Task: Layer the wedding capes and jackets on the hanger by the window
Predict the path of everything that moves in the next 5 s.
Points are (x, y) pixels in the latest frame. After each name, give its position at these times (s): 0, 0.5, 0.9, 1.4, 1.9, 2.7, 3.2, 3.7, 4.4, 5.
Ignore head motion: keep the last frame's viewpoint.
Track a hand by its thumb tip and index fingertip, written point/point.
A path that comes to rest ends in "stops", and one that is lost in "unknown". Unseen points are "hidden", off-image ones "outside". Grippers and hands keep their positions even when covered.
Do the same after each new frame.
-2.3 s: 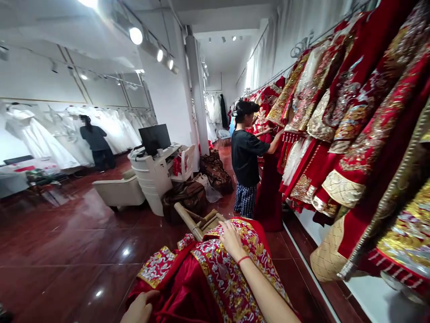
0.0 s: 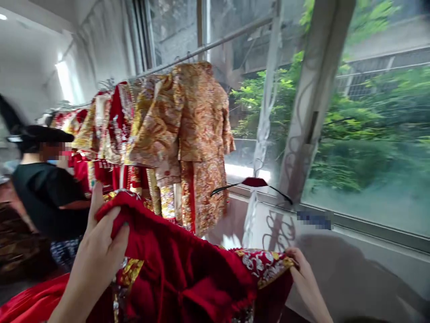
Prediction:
red velvet embroidered garment: (185, 269) (229, 224) (237, 226) (241, 226) (246, 218) (255, 220) (261, 219) (259, 219) (248, 221) (252, 221)
dark red and black hanger: (254, 182) (254, 182) (254, 182) (254, 182) (247, 187) (246, 186) (247, 184) (253, 184) (253, 181) (254, 180)
left hand: (127, 222)/(133, 213) (213, 202)/(217, 192) unknown

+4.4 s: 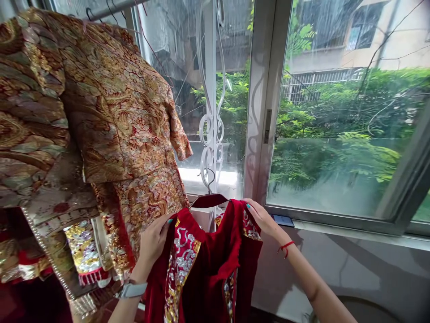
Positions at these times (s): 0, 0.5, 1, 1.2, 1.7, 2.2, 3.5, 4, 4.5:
red velvet embroidered garment: (202, 265) (208, 263) (208, 254) (210, 253) (209, 258) (207, 260) (205, 267) (210, 259) (206, 255)
left hand: (168, 222)/(171, 215) (166, 222)/(169, 214) (166, 221)/(170, 214) (168, 220)/(172, 213) (169, 217)/(172, 214) (164, 240)/(160, 233) (170, 220)/(175, 225) unknown
right hand: (247, 210)/(241, 204) (246, 224)/(243, 209) (268, 217)/(257, 204) (266, 202)/(253, 192) (261, 217)/(248, 200) (257, 225)/(250, 204) (243, 212)/(235, 202) stops

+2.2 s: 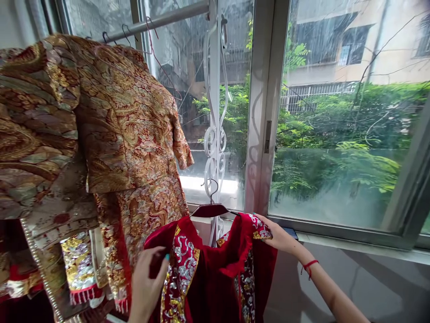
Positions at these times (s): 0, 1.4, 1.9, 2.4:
left hand: (166, 252)/(161, 244) (172, 230)/(177, 236) unknown
right hand: (261, 236)/(253, 214) (247, 222)/(238, 212) stops

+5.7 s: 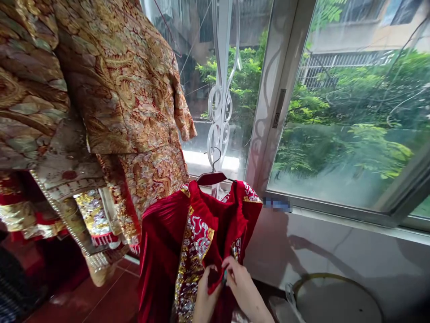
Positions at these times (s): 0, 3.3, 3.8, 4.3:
left hand: (221, 280)/(218, 270) (208, 298)/(212, 297) (201, 300)/(200, 314) (214, 275)/(210, 264)
right hand: (224, 279)/(218, 278) (219, 286)/(209, 274) (226, 247)/(213, 245) (224, 241)/(217, 245)

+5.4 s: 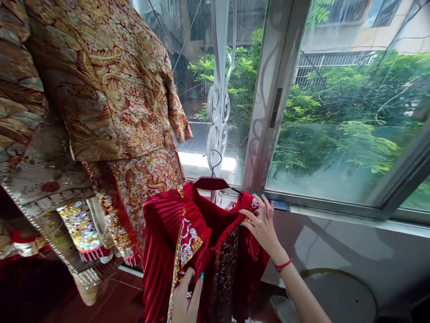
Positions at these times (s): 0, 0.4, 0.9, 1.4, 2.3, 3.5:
red velvet embroidered garment: (202, 256) (207, 249) (211, 244) (210, 236) (213, 234) (204, 252)
left hand: (201, 277)/(197, 270) (221, 258)/(220, 254) (221, 201)/(226, 197) (218, 192)/(221, 196) (211, 186)/(214, 191) (207, 232)/(213, 227)
right hand: (243, 219)/(238, 214) (255, 186)/(252, 187) (252, 194)/(245, 196) (254, 194)/(245, 193) (258, 185)/(246, 177) (266, 221)/(267, 206)

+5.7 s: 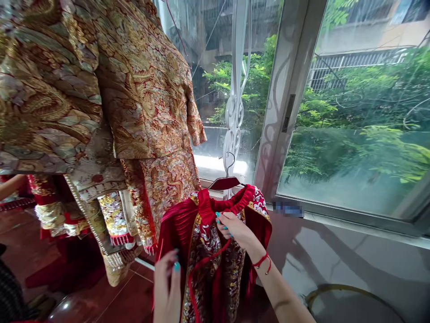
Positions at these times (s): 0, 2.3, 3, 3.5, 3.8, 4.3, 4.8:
red velvet embroidered garment: (208, 256) (209, 252) (222, 243) (222, 241) (225, 237) (227, 236) (226, 243)
left hand: (182, 264)/(177, 254) (170, 264)/(161, 237) (185, 209)/(186, 194) (227, 227)/(221, 217) (216, 218)/(213, 221) (223, 225)/(223, 223) (217, 235)/(218, 237)
right hand: (211, 214)/(218, 224) (230, 224)/(231, 235) (219, 217)/(222, 226) (219, 224)/(223, 230) (263, 208)/(258, 194) (266, 188)/(264, 194) (275, 198)/(267, 187)

